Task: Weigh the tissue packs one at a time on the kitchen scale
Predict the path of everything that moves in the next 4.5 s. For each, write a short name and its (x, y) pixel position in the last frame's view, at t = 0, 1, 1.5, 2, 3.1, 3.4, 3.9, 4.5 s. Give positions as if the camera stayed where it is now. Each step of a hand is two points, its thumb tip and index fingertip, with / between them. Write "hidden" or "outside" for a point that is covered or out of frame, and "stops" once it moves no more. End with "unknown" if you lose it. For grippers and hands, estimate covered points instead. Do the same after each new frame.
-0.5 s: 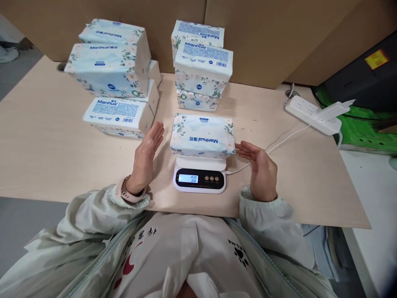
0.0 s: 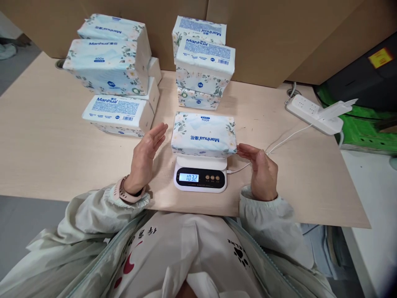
Manhua floral tissue pack: (204, 134) (204, 134) (207, 135) (261, 108) stops
Manhua floral tissue pack: (117, 115) (117, 115) (117, 115) (117, 115) (150, 115) (206, 135) (208, 132) (208, 132)
left hand: (149, 134)/(164, 126) (150, 135)/(165, 138) (166, 130)/(181, 131) unknown
right hand: (261, 150)/(239, 146) (262, 151)/(240, 148) (234, 157)/(235, 135) (260, 117)/(283, 104) (192, 139)/(182, 111) (237, 160)/(235, 132) (282, 146)/(262, 135) (282, 147)/(255, 141)

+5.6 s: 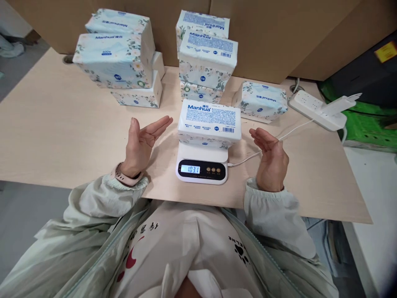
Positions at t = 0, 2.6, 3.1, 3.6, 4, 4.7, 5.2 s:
Manhua floral tissue pack: (114, 60) (112, 53) (204, 127) stops
left hand: (133, 114)/(172, 122) (54, 50)/(107, 52) (177, 137)/(184, 117) (151, 120)/(165, 114) (150, 120)/(167, 116) (155, 123)/(168, 129) (155, 123)/(168, 127)

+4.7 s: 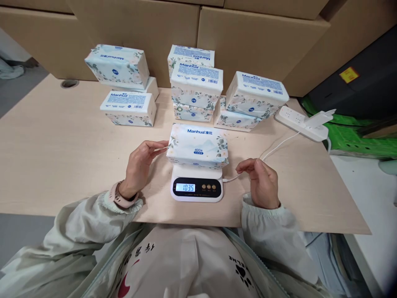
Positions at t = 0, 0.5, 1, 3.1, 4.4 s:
Manhua floral tissue pack: (128, 108) (128, 108) (128, 108) (104, 63) (202, 152)
left hand: (149, 145)/(162, 149) (149, 145)/(162, 147) (146, 143)/(162, 146) outside/(80, 77) (144, 148)/(163, 140)
right hand: (255, 159)/(240, 169) (255, 159)/(239, 164) (251, 162)/(236, 165) (165, 93)/(150, 74) (261, 160)/(240, 160)

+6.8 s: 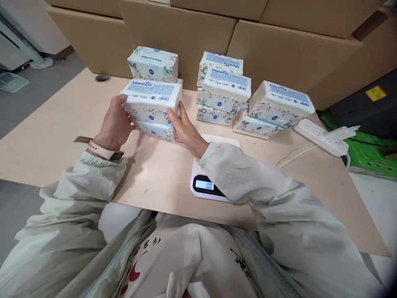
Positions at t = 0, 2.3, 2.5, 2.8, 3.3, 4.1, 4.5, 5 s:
Manhua floral tissue pack: (153, 65) (158, 101) (162, 93) (215, 127) (222, 150) (226, 148) stops

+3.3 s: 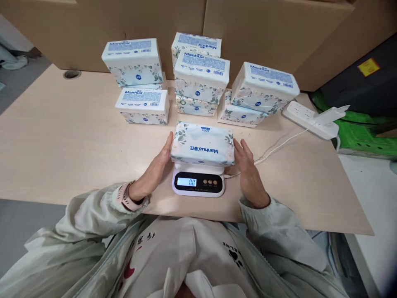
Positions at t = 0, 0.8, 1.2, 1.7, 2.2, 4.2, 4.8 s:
Manhua floral tissue pack: (203, 144) (125, 138) stops
Manhua floral tissue pack: (143, 106) (143, 106) (143, 106) (143, 106) (143, 106) (188, 116) (204, 141)
right hand: (241, 158)/(229, 142) (268, 147)/(246, 150) (271, 147)/(247, 152) (271, 147)/(247, 152) (272, 148)/(248, 152) (230, 153)/(218, 117) (273, 152)/(259, 140)

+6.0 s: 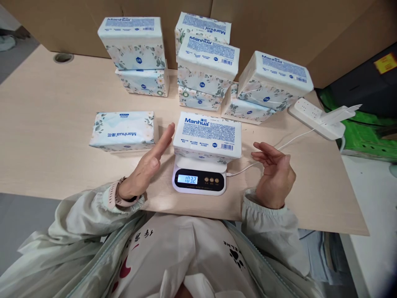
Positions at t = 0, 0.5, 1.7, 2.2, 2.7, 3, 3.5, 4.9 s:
Manhua floral tissue pack: (208, 137) (208, 140) (112, 87) (120, 61) stops
Manhua floral tissue pack: (208, 65) (208, 65) (208, 65) (208, 65) (208, 107) (207, 136) stops
left hand: (152, 162)/(173, 126) (164, 161)/(178, 123) (100, 91)/(125, 98) (135, 77)/(152, 93) unknown
right hand: (289, 153)/(260, 147) (261, 155)/(244, 141) (131, 105)/(135, 102) (211, 87)/(208, 84) unknown

